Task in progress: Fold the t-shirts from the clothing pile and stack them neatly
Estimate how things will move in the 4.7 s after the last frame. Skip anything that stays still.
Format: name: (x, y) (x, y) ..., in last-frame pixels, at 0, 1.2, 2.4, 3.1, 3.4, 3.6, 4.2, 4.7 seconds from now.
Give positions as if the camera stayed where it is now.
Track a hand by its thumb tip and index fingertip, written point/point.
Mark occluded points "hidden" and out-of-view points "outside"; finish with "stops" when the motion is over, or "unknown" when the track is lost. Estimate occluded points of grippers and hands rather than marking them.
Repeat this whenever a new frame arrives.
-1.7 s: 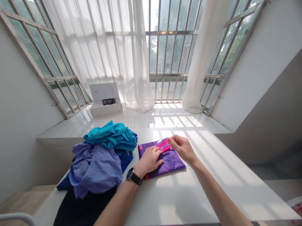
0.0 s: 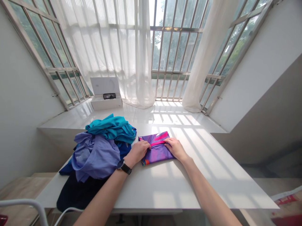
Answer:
purple t-shirt with pink print: (157, 149) (158, 189) (168, 156) (164, 156) (173, 153) (193, 144) (202, 137) (203, 138)
left hand: (146, 147)/(150, 150) (167, 218)/(174, 214) (163, 135)/(163, 136) (159, 160)/(159, 148) (152, 145)/(152, 136) (153, 148)/(155, 140) (155, 154)/(159, 145) (153, 154)/(157, 146)
right hand: (166, 144)/(163, 142) (183, 211)/(177, 198) (173, 136)/(175, 134) (167, 157)/(173, 147) (161, 158)/(171, 147) (181, 148)/(189, 141) (193, 146)/(208, 142) (198, 144)/(215, 143)

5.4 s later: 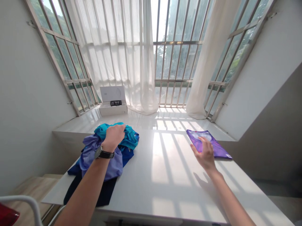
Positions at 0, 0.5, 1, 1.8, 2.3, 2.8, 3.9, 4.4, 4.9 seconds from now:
teal t-shirt with white lettering: (120, 136) (158, 154) (165, 166) (159, 159) (153, 160) (151, 158) (156, 149) (160, 146) (154, 148)
left hand: (127, 132)/(127, 131) (152, 135)/(152, 140) (163, 156)/(163, 159) (146, 137)/(150, 139) (153, 144)/(152, 141) (144, 136)/(147, 135) (138, 135)/(139, 135) (139, 133)/(139, 136) (149, 143)/(147, 133)
right hand: (191, 144)/(195, 137) (168, 145)/(164, 147) (166, 148)/(163, 146) (175, 137)/(168, 140) (183, 136)/(182, 137) (163, 150)/(161, 151) (190, 134)/(190, 136) (200, 135)/(196, 136) (159, 153)/(158, 146)

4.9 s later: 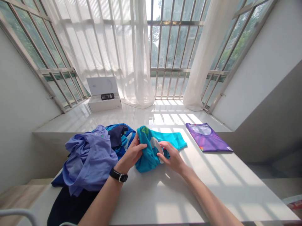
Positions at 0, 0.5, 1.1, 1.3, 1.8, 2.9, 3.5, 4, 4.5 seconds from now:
teal t-shirt with white lettering: (153, 148) (159, 145) (160, 146) (161, 147) (165, 145) (154, 153) (154, 155) (156, 157) (161, 155)
left hand: (148, 144)/(146, 132) (157, 150)/(160, 137) (164, 161)/(161, 142) (162, 158)/(161, 147) (159, 154)/(157, 145) (146, 139)/(147, 144) (149, 140)/(148, 144) (156, 156)/(154, 153) (149, 188)/(158, 161)
right hand: (159, 152)/(158, 145) (157, 156)/(156, 151) (165, 143)/(165, 147) (168, 141)/(169, 146) (180, 135)/(176, 133) (164, 151)/(162, 148) (167, 150)/(164, 150) (169, 145)/(167, 147) (179, 138)/(175, 139)

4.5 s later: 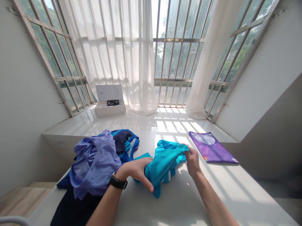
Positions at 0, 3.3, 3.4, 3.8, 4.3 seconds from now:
teal t-shirt with white lettering: (164, 163) (151, 208) (154, 213) (168, 189) (168, 189)
right hand: (182, 146)/(179, 147) (205, 162)/(201, 161) (206, 133)/(204, 134) (179, 138)/(180, 130) (175, 172)/(176, 160)

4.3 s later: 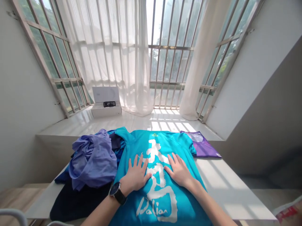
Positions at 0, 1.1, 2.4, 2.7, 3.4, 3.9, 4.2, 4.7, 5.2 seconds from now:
teal t-shirt with white lettering: (156, 176) (155, 172) (147, 171) (148, 171) (147, 170) (147, 170) (149, 171) (154, 171) (155, 171)
left hand: (150, 174)/(148, 159) (180, 164)/(180, 154) (170, 146)/(169, 144) (169, 149)/(167, 143) (167, 149)/(166, 144) (170, 148)/(167, 145) (174, 152)/(171, 146) (166, 153)/(167, 145) (166, 152)/(165, 146)
right hand: (166, 167)/(168, 156) (189, 154)/(191, 157) (173, 141)/(179, 149) (177, 143)/(182, 155) (176, 158)/(178, 156) (174, 151)/(176, 153) (179, 142)/(179, 144) (191, 138)/(188, 143) unknown

